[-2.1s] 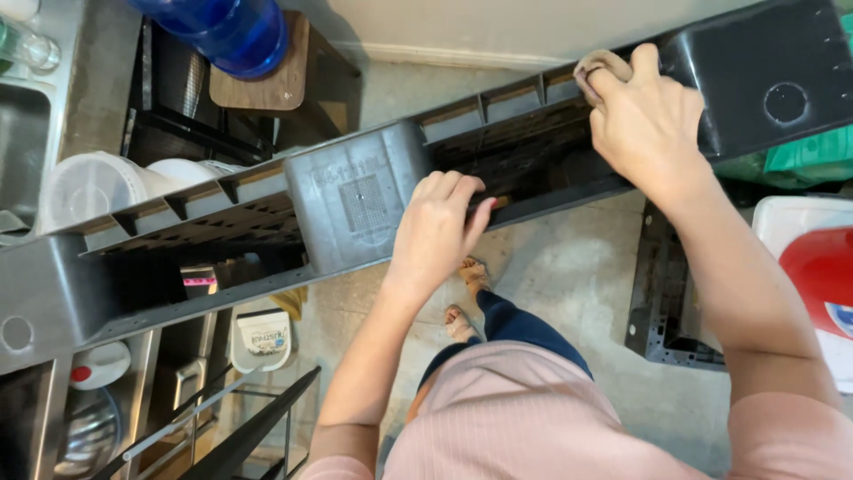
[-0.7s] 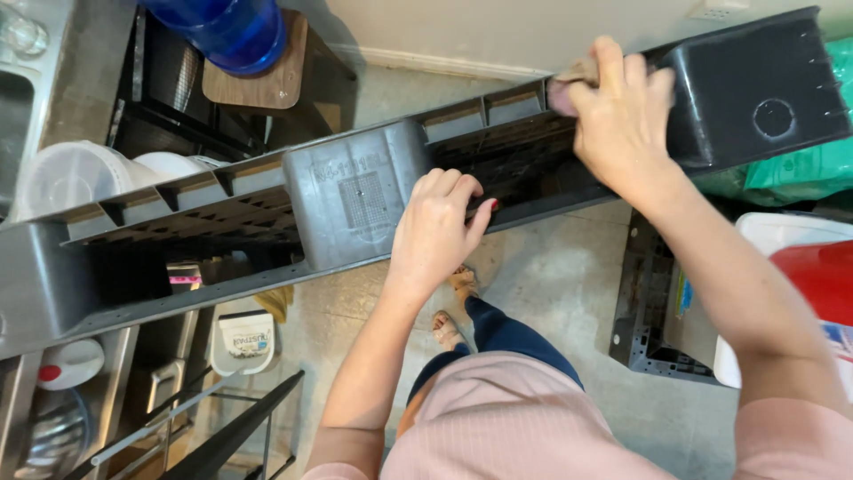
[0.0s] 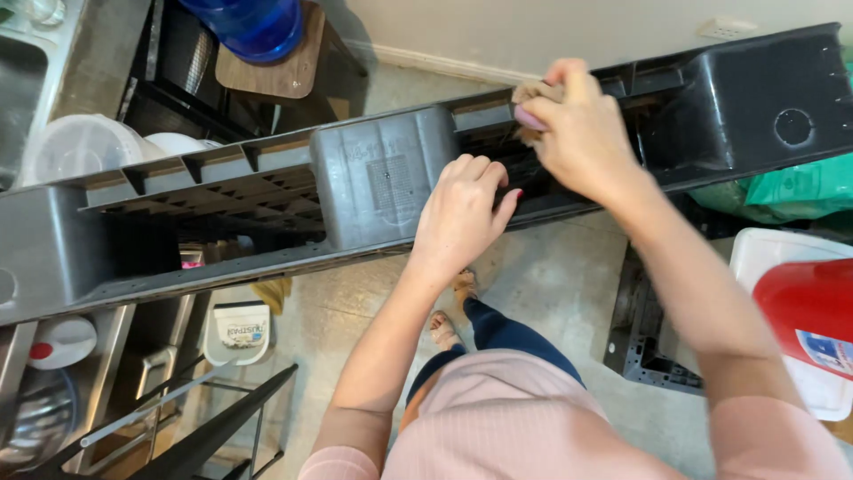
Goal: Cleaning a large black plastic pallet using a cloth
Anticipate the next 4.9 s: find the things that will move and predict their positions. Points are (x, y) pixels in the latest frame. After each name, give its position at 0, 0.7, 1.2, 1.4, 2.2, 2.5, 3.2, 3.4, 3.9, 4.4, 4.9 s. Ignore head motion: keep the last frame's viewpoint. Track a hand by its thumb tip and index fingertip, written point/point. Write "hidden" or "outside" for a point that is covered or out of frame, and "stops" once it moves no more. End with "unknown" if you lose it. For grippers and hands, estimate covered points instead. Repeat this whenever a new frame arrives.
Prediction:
beige and pink cleaning cloth: (533, 107) (532, 108) (542, 165) (526, 150) (545, 152) (549, 155) (498, 118) (466, 111) (487, 121) (474, 108) (466, 115)
left hand: (516, 192)/(499, 195) (515, 193)/(498, 192) (522, 144)/(527, 144) (502, 135)/(502, 143) (494, 131)/(501, 124) (490, 135)/(483, 122) (486, 181)/(476, 185) (481, 183)/(474, 183) stops
right hand: (542, 128)/(531, 120) (544, 122)/(527, 118) (560, 158)/(532, 144) (542, 164)/(536, 150) (585, 164)/(570, 133) (612, 160)/(588, 165) (501, 129)/(513, 124) (471, 132)/(478, 133) (495, 124)/(492, 129) (489, 118)/(479, 121) (476, 133)/(474, 131)

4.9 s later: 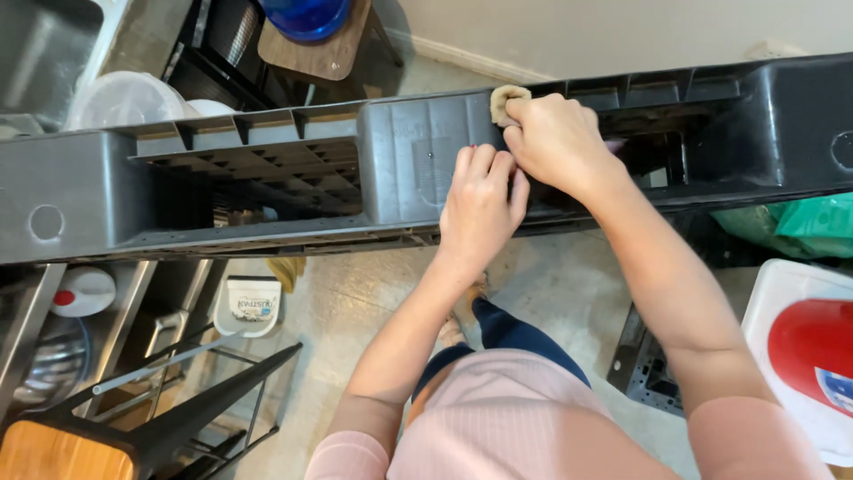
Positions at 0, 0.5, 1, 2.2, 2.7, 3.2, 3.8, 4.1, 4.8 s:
beige and pink cleaning cloth: (508, 105) (535, 93) (369, 116) (413, 130) (345, 132) (359, 133) (306, 143) (214, 140) (201, 143)
left hand: (514, 167)/(508, 173) (428, 174)/(431, 173) (217, 200)/(225, 196) (235, 203)/(237, 205) (240, 204)/(240, 211) (238, 203)/(236, 209) (168, 211)/(145, 186) (167, 217)/(162, 207) (157, 236)/(165, 227)
right hand: (516, 124)/(513, 123) (569, 109)/(541, 89) (380, 140)/(369, 122) (332, 135)/(336, 126) (243, 141)/(261, 136) (268, 151)/(278, 137) (218, 154)/(227, 138) (210, 145)/(220, 136) (210, 144)/(196, 135)

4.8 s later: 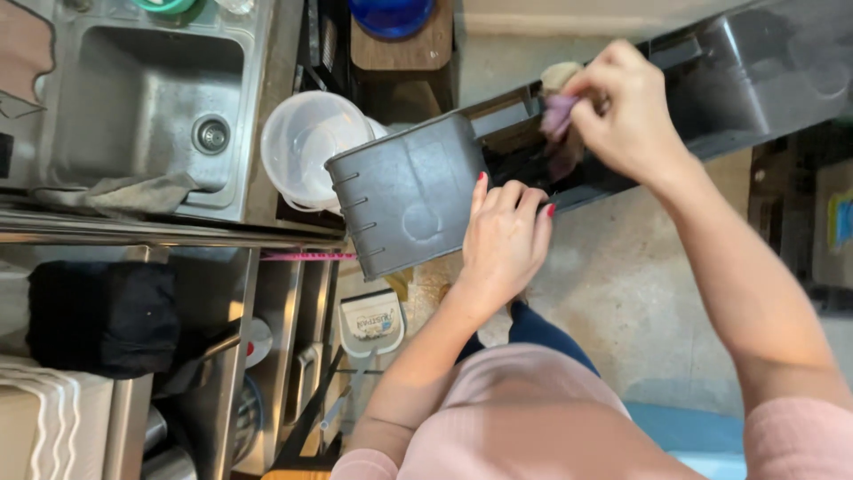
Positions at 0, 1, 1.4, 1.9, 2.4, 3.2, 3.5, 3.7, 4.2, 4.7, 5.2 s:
beige and pink cleaning cloth: (561, 109) (501, 131) (528, 130) (499, 234) (406, 158) (495, 280) (512, 305) (503, 303) (450, 313) (476, 336) (476, 233)
left hand: (551, 211)/(547, 203) (537, 208)/(535, 213) (528, 196)/(512, 174) (426, 202)/(434, 205) (328, 249)/(314, 216) (414, 306)/(404, 295) (502, 308)/(479, 280) (461, 289)/(466, 287) (449, 295)/(455, 303) (428, 304)/(429, 293) (394, 282)/(390, 259)
right hand: (572, 108)/(558, 102) (512, 133)/(519, 123) (552, 94)/(543, 89) (498, 206)/(488, 211) (400, 226)/(394, 176) (510, 280)/(503, 276) (517, 275)/(501, 266) (509, 284)/(487, 272) (450, 328)/(452, 322) (506, 327)/(486, 320) (471, 261)/(474, 244)

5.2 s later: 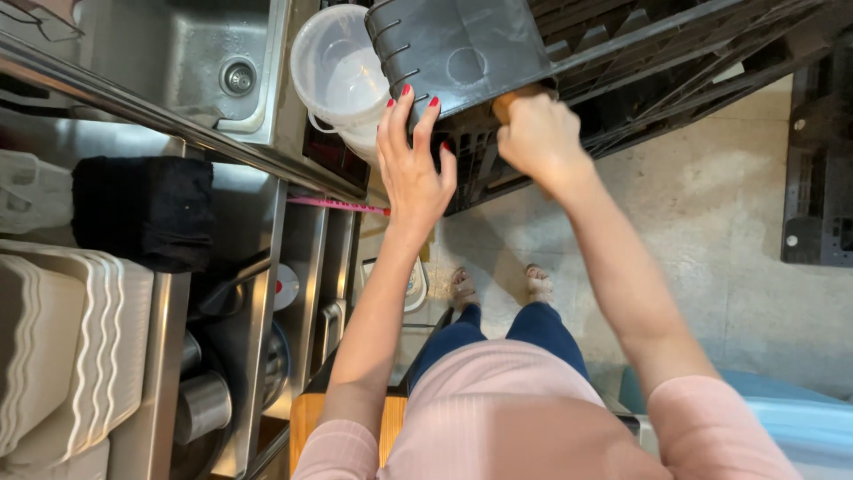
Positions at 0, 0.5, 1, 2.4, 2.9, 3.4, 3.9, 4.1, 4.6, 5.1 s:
beige and pink cleaning cloth: (520, 99) (526, 112) (463, 125) (459, 150) (446, 143) (541, 189) (632, 191) (634, 168) (703, 69) (689, 48)
left hand: (436, 145)/(435, 104) (426, 153)/(436, 104) (421, 159)/(433, 103) (420, 153)/(435, 111) (422, 163)/(437, 112) (457, 181)/(462, 138) (611, 156)/(604, 151) (607, 127)/(599, 123) (639, 91)/(655, 62) (585, 104)/(593, 40)
right hand: (515, 128)/(516, 117) (507, 153)/(495, 116) (468, 149)/(469, 121) (448, 166)/(447, 130) (446, 164)/(439, 145) (570, 166)/(547, 164) (639, 172)/(617, 169) (653, 177)/(633, 167) (691, 86)/(702, 66) (694, 82)/(684, 54)

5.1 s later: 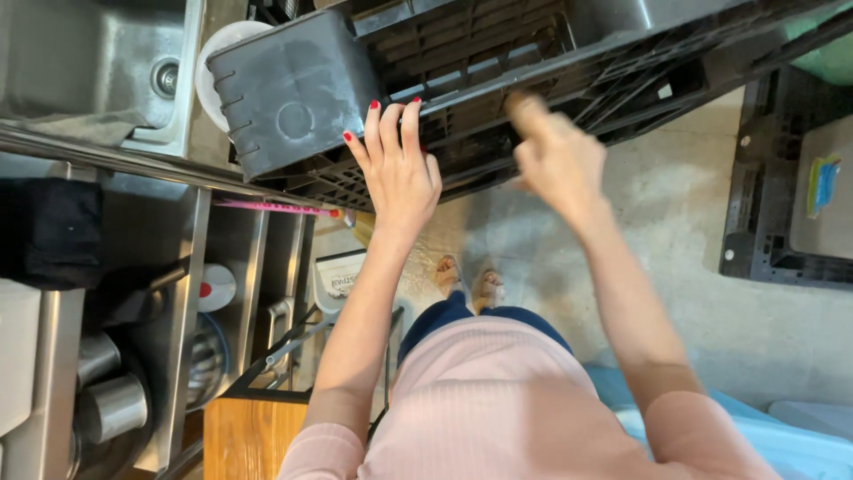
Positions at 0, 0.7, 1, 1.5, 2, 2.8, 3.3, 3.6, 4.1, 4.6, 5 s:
beige and pink cleaning cloth: (525, 109) (601, 82) (596, 89) (576, 95) (563, 90) (506, 112) (447, 130) (433, 169) (434, 153) (420, 157) (476, 131)
left hand: (420, 161)/(414, 105) (427, 163)/(411, 107) (423, 167)/(414, 104) (429, 167)/(419, 106) (425, 172)/(414, 104) (411, 175)/(410, 109) (374, 166)/(395, 124) (372, 169)/(388, 128) (374, 179)/(390, 134) (377, 184)/(392, 135) (380, 181)/(396, 139)
right hand: (530, 142)/(523, 114) (585, 120)/(591, 84) (587, 137)/(593, 84) (572, 122)/(581, 77) (552, 136)/(562, 90) (493, 154)/(500, 104) (441, 172)/(442, 126) (427, 199)/(429, 154) (430, 196)/(433, 152) (414, 193)/(423, 154) (466, 160)/(478, 121)

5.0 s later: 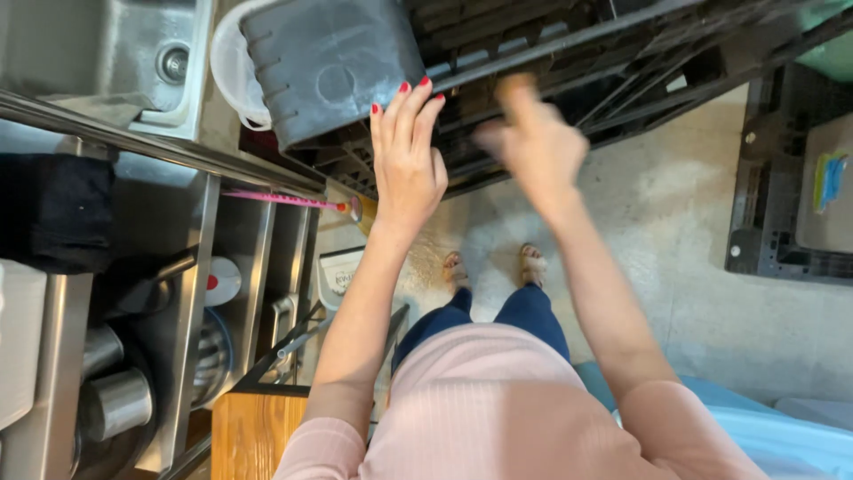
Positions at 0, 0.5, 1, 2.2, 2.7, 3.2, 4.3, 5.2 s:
beige and pink cleaning cloth: (513, 99) (495, 108) (462, 128) (512, 107) (501, 131) (510, 139) (641, 128) (604, 79)
left hand: (419, 146)/(440, 98) (420, 150)/(443, 102) (416, 144)/(442, 103) (424, 144)/(446, 117) (428, 142)/(448, 117) (434, 152)/(452, 120) (568, 203)/(583, 179) (592, 81)/(580, 80)
right hand: (501, 130)/(516, 87) (487, 146)/(498, 97) (454, 170)/(459, 134) (509, 132)/(518, 92) (496, 156)/(502, 122) (508, 166)/(516, 130) (623, 152)/(639, 122) (592, 104)/(593, 80)

